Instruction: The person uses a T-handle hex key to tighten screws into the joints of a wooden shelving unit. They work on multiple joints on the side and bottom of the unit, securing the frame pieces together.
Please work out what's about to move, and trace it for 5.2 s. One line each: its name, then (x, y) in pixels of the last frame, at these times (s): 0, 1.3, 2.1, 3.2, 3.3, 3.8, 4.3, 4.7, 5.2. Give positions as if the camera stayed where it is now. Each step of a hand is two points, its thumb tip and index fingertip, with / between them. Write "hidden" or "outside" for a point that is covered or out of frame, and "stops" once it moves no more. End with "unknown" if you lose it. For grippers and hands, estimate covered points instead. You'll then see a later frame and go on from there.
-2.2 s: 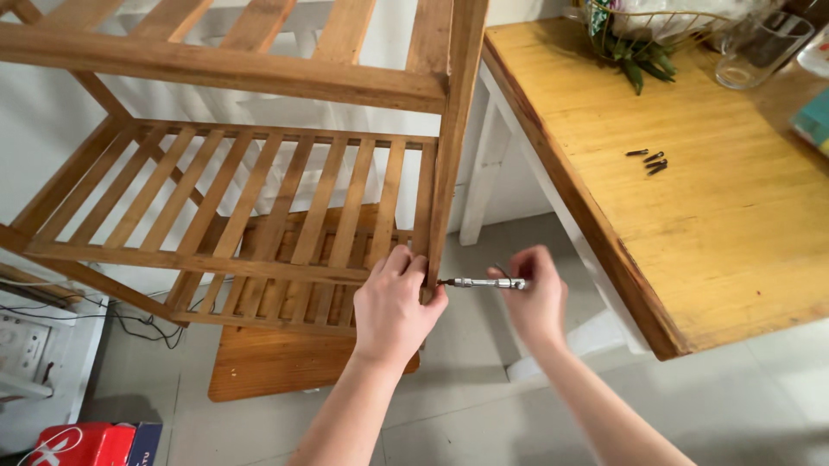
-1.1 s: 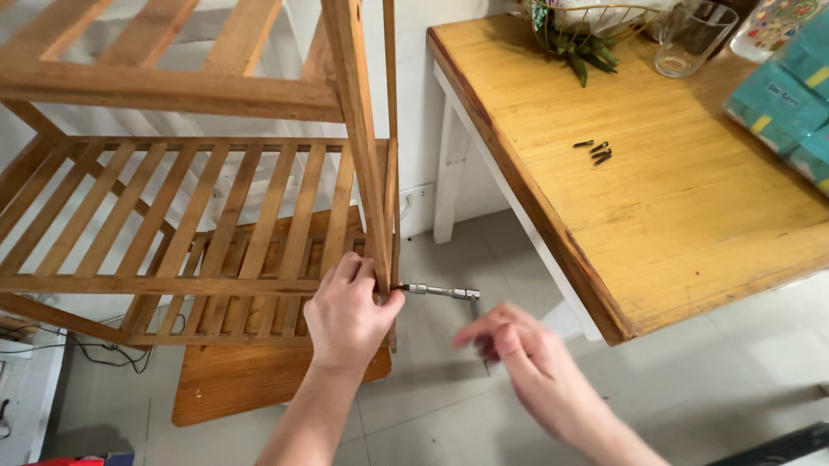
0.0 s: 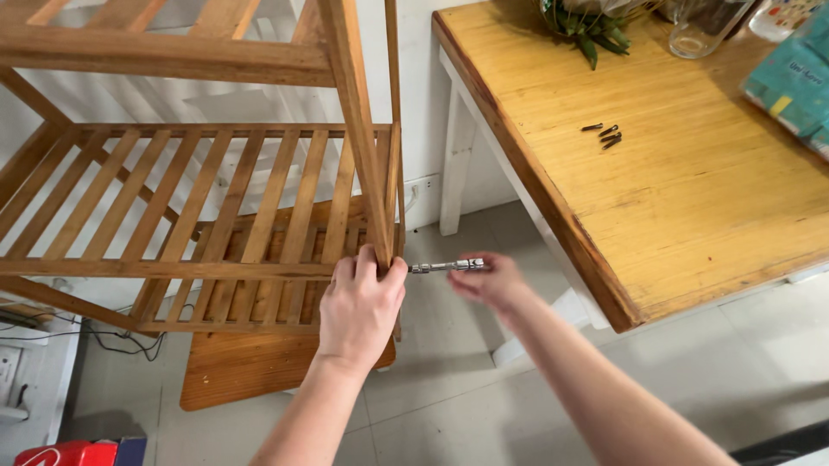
metal T-handle hex key: (459, 265) (470, 280) (477, 290) (473, 293) (475, 291) (473, 283) (473, 288) (473, 294) (473, 295)
left hand: (395, 284)/(395, 266) (401, 291)/(403, 270) (404, 299)/(405, 278) (399, 291)/(404, 279) (400, 292)/(406, 277) (401, 291)/(405, 276) (394, 296)/(401, 281) (398, 294)/(402, 275) (403, 293)/(408, 277)
right hand: (460, 272)/(457, 261) (466, 346)/(459, 321) (495, 238)/(499, 209) (486, 342)/(495, 297) (480, 352)/(492, 291) (480, 261)/(471, 252) (494, 273)/(490, 253) (497, 350)/(492, 341) (479, 327)/(478, 287)

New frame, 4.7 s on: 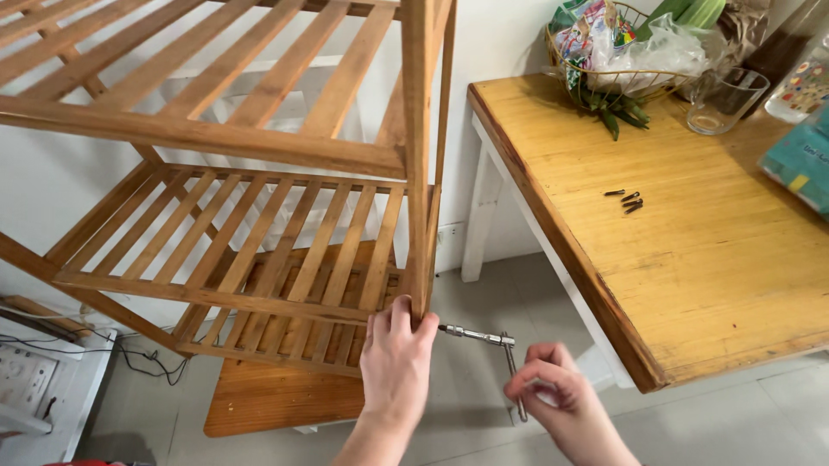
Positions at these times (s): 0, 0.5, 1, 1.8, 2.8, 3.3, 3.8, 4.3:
metal T-handle hex key: (494, 340) (494, 341) (494, 323) (494, 337) (490, 344) (486, 332) (476, 338) (495, 335)
right hand: (515, 398)/(511, 388) (498, 374)/(498, 333) (518, 325)/(503, 296) (512, 360)/(503, 349) (512, 357)/(507, 341) (497, 341)/(488, 331) (482, 339)/(487, 347) (484, 339)/(501, 308)

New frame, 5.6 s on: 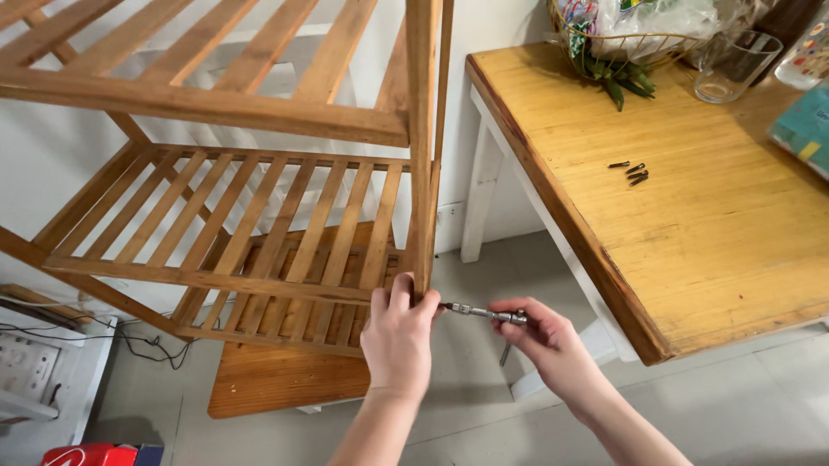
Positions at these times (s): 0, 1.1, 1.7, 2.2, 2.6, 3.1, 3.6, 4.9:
metal T-handle hex key: (495, 315) (483, 316) (487, 303) (477, 296) (485, 291) (556, 239) (642, 229) (618, 217)
small dark screw: (442, 306) hidden (446, 309) hidden hidden hidden (614, 231) (611, 203)
left hand: (440, 308)/(432, 302) (436, 314)/(440, 304) (439, 308)/(437, 305) (446, 309)/(445, 302) (448, 306)/(457, 274) (509, 280)/(520, 229) (609, 238)/(605, 237) (537, 233)/(532, 234)
right hand: (505, 327)/(492, 310) (496, 327)/(492, 317) (470, 314)/(473, 324) (455, 312)/(456, 312) (467, 296)/(464, 301) (538, 252)/(540, 249) (631, 241)/(646, 243) (627, 227)/(628, 230)

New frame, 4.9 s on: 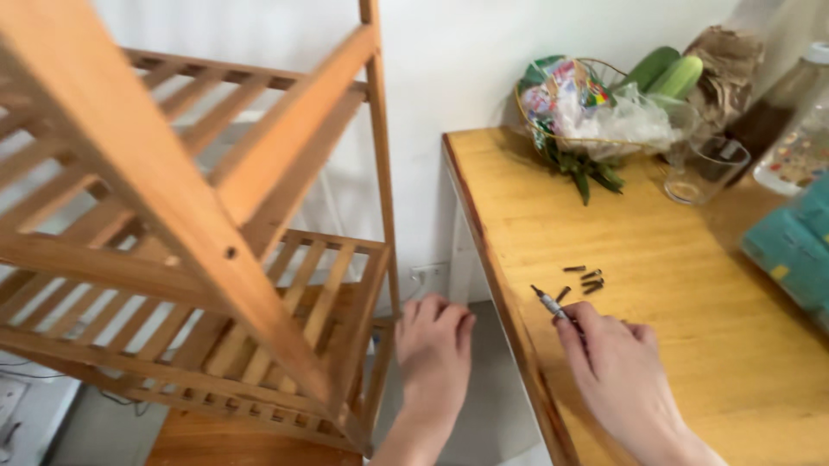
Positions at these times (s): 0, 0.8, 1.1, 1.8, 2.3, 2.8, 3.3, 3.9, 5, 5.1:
metal T-handle hex key: (554, 308) (437, 288) (433, 301) (426, 321) (426, 315) (423, 318) (420, 319) (414, 339) stops
left hand: (471, 317)/(466, 317) (373, 347)/(369, 306) (376, 376)/(374, 330) (374, 394)/(359, 349) (400, 335)/(391, 287) (398, 331)/(393, 288) (396, 332)/(390, 297) (393, 348)/(383, 317) (377, 359)/(420, 310) (388, 354)/(403, 320)
right hand: (560, 322)/(565, 322) (445, 296)/(435, 305) (441, 311)/(432, 318) (434, 330)/(431, 335) (435, 322)/(430, 330) (433, 322)/(433, 329) (426, 327)/(429, 329) (421, 347)/(428, 342) (419, 344)/(428, 343) (415, 345)/(423, 342)

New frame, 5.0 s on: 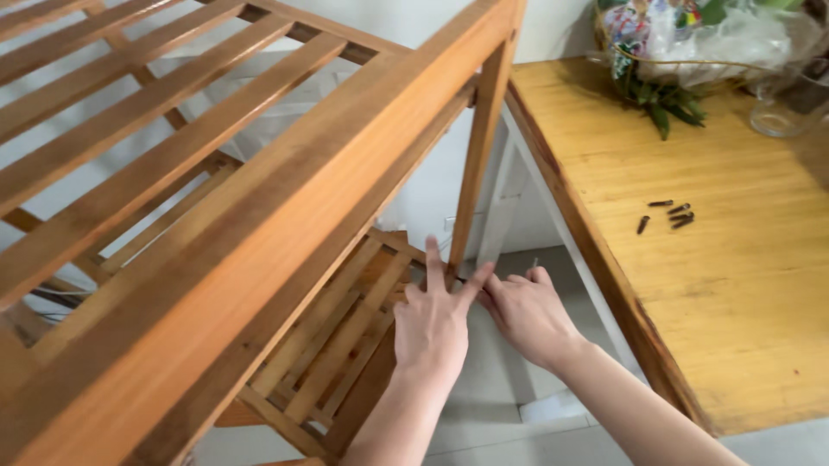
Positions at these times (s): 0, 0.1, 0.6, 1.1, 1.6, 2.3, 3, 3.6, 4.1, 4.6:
metal T-handle hex key: (474, 286) (481, 290) (504, 306) (499, 296) (511, 313) (499, 304) (502, 302) (494, 297) stops
left hand: (441, 311)/(485, 259) (452, 306)/(465, 271) (439, 311)/(458, 287) (441, 312)/(455, 288) (458, 300)/(472, 279) (444, 301)/(460, 288) (446, 296)/(437, 259) (447, 296)/(447, 272) stops
right hand: (483, 296)/(491, 294) (480, 296)/(488, 293) (535, 271)/(526, 269) (569, 230)/(535, 249) (548, 275)/(544, 295) (511, 299)/(507, 304) (502, 311)/(505, 311) (507, 292)/(504, 299) (509, 302)/(500, 297) (498, 315)/(493, 291)

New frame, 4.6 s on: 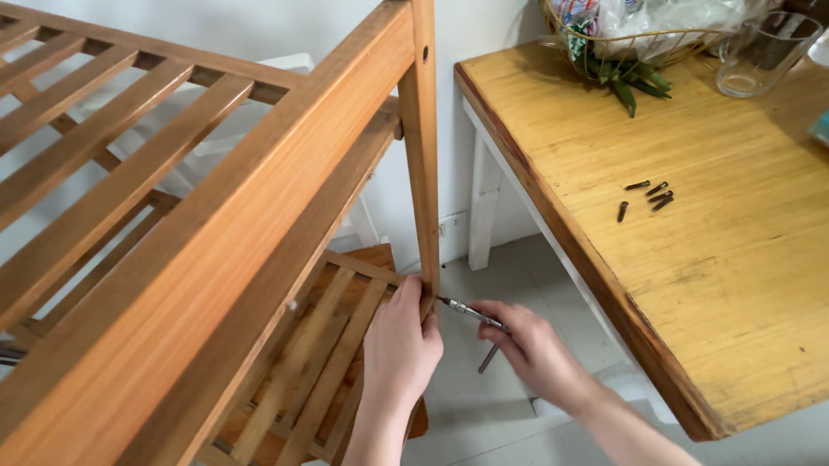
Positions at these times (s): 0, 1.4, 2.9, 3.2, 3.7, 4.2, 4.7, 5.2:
metal T-handle hex key: (479, 316) (476, 313) (490, 333) (487, 334) (471, 312) (480, 313) (486, 314) (490, 312)
left hand: (429, 317)/(425, 291) (424, 318)/(422, 286) (460, 308)/(438, 293) (458, 307)/(438, 293) (466, 317)/(442, 296) (461, 311)/(441, 297) (464, 308)/(443, 295) (458, 316)/(444, 295)
right hand: (485, 329)/(476, 304) (476, 315)/(468, 312) (486, 374)/(488, 318) (483, 370)/(484, 328) (516, 331)/(488, 313) (508, 321)/(498, 300) (510, 308)/(504, 303) (512, 306)/(513, 283)

